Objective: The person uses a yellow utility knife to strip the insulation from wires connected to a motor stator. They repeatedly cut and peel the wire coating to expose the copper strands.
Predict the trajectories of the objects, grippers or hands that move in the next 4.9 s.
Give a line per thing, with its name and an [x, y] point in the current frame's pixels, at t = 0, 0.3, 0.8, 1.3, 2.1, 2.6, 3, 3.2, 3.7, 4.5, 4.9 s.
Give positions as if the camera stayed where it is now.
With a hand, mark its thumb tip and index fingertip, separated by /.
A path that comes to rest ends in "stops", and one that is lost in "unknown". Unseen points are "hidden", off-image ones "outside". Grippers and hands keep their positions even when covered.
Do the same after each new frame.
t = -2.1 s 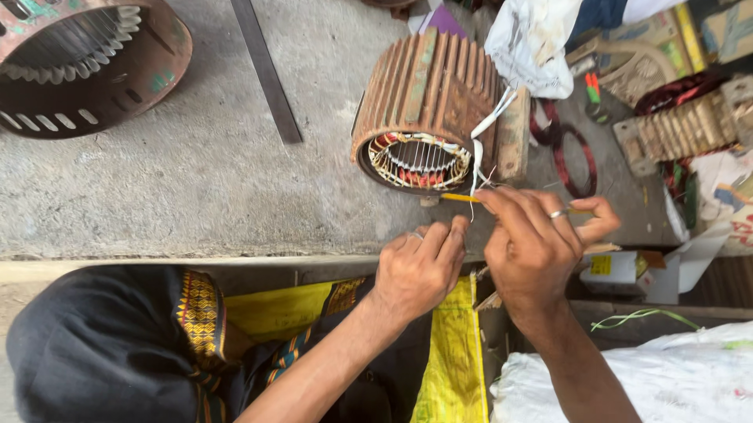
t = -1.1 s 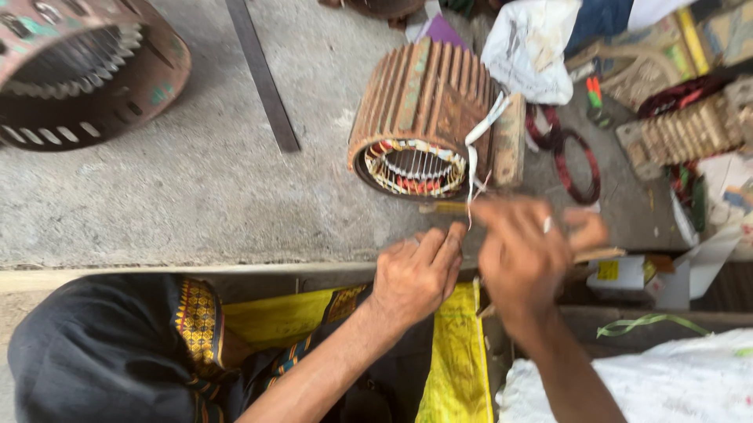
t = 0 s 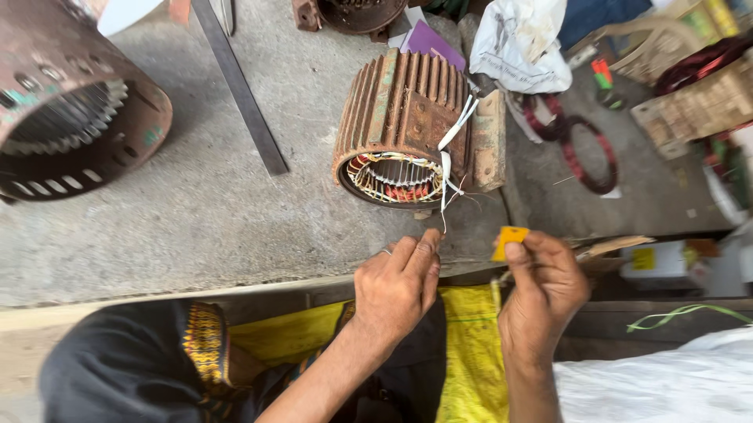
yellow utility knife blade: [509, 242] [471, 270] [454, 290] [446, 268] [451, 279] [434, 213] [424, 214] [423, 243] [476, 286] [451, 213] [439, 215]
left hand: [432, 258]/[435, 229] [417, 249]/[420, 220] [429, 207]/[440, 211] [435, 215]/[436, 222] [426, 244]/[431, 236] [424, 236]/[426, 224] [420, 240]/[425, 231] [415, 250]/[424, 234] [431, 243]/[431, 232] [435, 238]/[441, 224] [430, 249]/[438, 232]
right hand: [507, 247]/[519, 238] [473, 273]/[475, 252] [429, 247]/[468, 229] [445, 231]/[451, 231] [448, 280]/[437, 264] [448, 213]/[452, 207] [452, 221]/[446, 214] [448, 231]/[443, 223] [479, 285]/[482, 277] [468, 220]/[471, 210] [463, 221]/[455, 212]

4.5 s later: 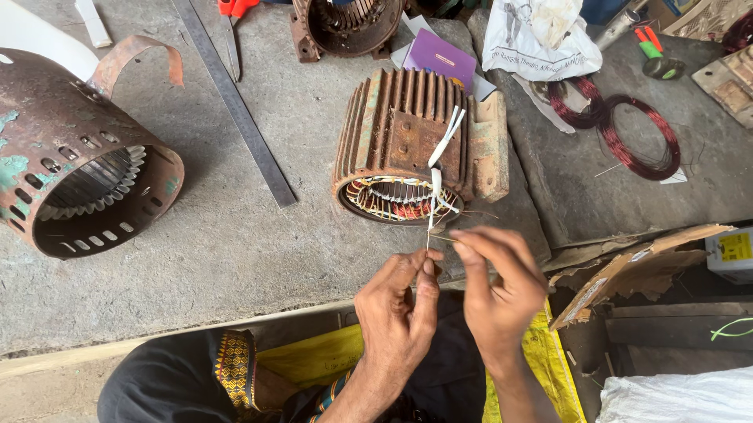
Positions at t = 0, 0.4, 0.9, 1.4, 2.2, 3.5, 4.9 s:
yellow utility knife blade: [445, 237] [432, 240] [448, 251] [424, 277] [424, 270] [415, 254] [414, 247]
left hand: [429, 266]/[435, 251] [426, 277]/[434, 259] [423, 276]/[428, 256] [423, 278]/[427, 257] [427, 274]/[422, 268] [425, 277]/[424, 257] [429, 273]/[421, 248]
right hand: [464, 244]/[465, 233] [460, 244]/[448, 238] [469, 248]/[461, 240] [460, 265]/[443, 254] [460, 261]/[443, 248] [451, 256]/[437, 245] [456, 260]/[439, 242]

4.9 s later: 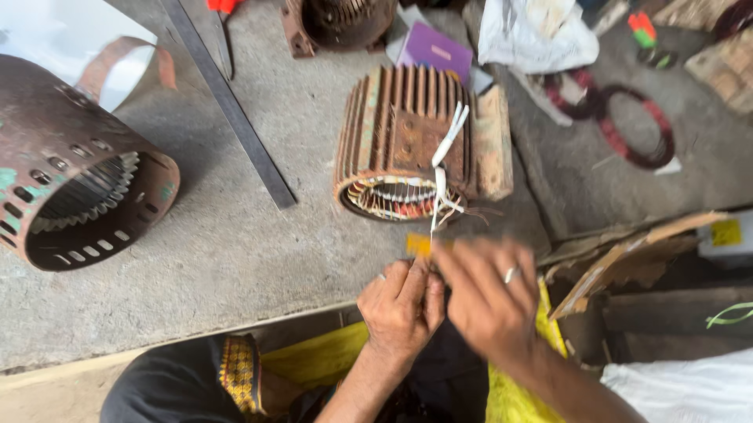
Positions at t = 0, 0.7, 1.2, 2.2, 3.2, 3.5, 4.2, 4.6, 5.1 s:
yellow utility knife blade: [419, 244] [423, 236] [486, 285] hidden [454, 260] [457, 245] [459, 239] [452, 225] [472, 298]
left hand: [434, 270]/[425, 245] [434, 274]/[427, 253] [400, 234]/[399, 187] [455, 219]/[451, 205] [437, 238]/[437, 230] [433, 238]/[443, 229] [425, 235]/[432, 225] [433, 235]/[448, 225] [424, 225]/[444, 221]
right hand: [462, 257]/[445, 240] [471, 256]/[447, 239] [493, 285]/[497, 268] [513, 247]/[508, 241] [448, 243]/[452, 234] [440, 244]/[445, 232] [434, 237]/[435, 249] [433, 237]/[439, 224] [454, 293]/[447, 294]

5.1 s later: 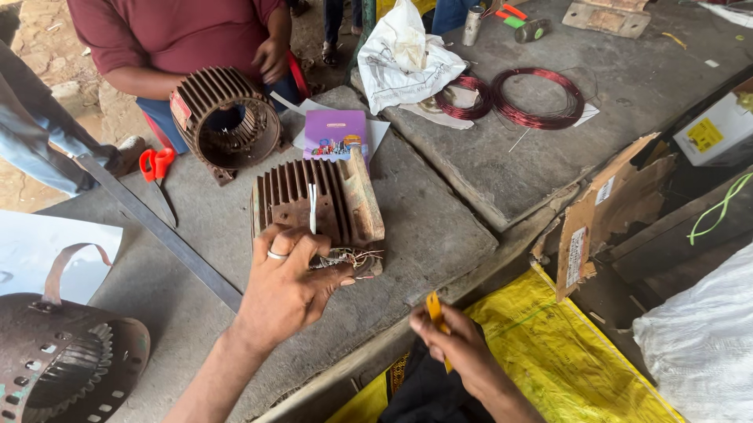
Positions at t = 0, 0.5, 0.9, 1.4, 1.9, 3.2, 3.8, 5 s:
yellow utility knife blade: [438, 320] [409, 329] [370, 278] [372, 263] [371, 273] [450, 338] [377, 276] [376, 267]
left hand: [338, 288]/[351, 277] [353, 291]/[352, 275] [347, 287]/[353, 276] [347, 286]/[350, 276] [349, 281]/[349, 268] [353, 270]/[366, 269] [362, 252]/[354, 296] [360, 252]/[367, 289]
right hand: [417, 323]/[417, 326] [413, 309]/[402, 317] [354, 293]/[366, 263] [372, 275]/[372, 274] [354, 283]/[367, 266] [452, 320]/[438, 330] [360, 284]/[370, 276] [362, 277]/[375, 260]

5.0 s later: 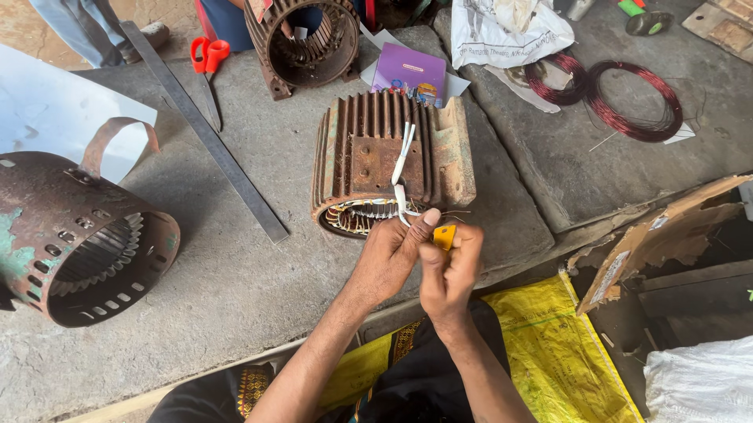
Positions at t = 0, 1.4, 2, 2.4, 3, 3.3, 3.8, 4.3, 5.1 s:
yellow utility knife blade: [444, 237] [424, 263] [448, 272] [427, 264] [482, 408] [455, 281] [415, 267] [427, 250] [429, 272]
left hand: [432, 217]/[418, 256] [426, 225]/[410, 267] [424, 227]/[393, 266] [427, 229]/[406, 268] [418, 228]/[391, 264] [416, 229]/[389, 259] [427, 228]/[411, 237] [422, 232]/[404, 261] [427, 237]/[420, 252]
right hand: [426, 244]/[442, 229] [441, 249]/[442, 245] [427, 302]/[454, 261] [421, 258]/[435, 247] [454, 389]/[477, 369] [494, 273]/[446, 271] [445, 243]/[404, 236] [425, 255]/[423, 256] [472, 251]/[420, 249]

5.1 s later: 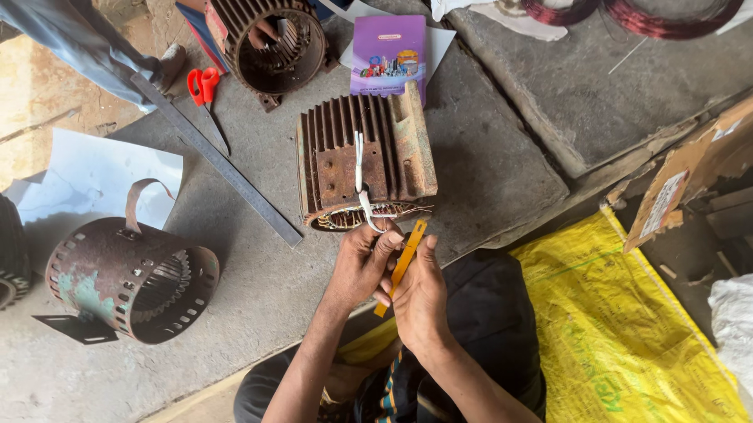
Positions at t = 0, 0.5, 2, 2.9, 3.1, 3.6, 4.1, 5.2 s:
yellow utility knife blade: [402, 266] [397, 274] [372, 242] [399, 272] [377, 256] [394, 254] hidden [430, 278]
left hand: [397, 232]/[397, 245] [401, 238]/[397, 247] [317, 243]/[404, 207] [311, 247]/[400, 205] [312, 244]/[400, 206] [311, 251]/[401, 213] [308, 248]/[400, 211] [328, 260]/[403, 221]
right hand: [440, 240]/[394, 244] [420, 238]/[388, 245] [396, 234]/[378, 229] [418, 261]/[401, 260] [398, 252]/[381, 248] [422, 251]/[392, 249] [412, 260]/[388, 259] [436, 282]/[431, 273]

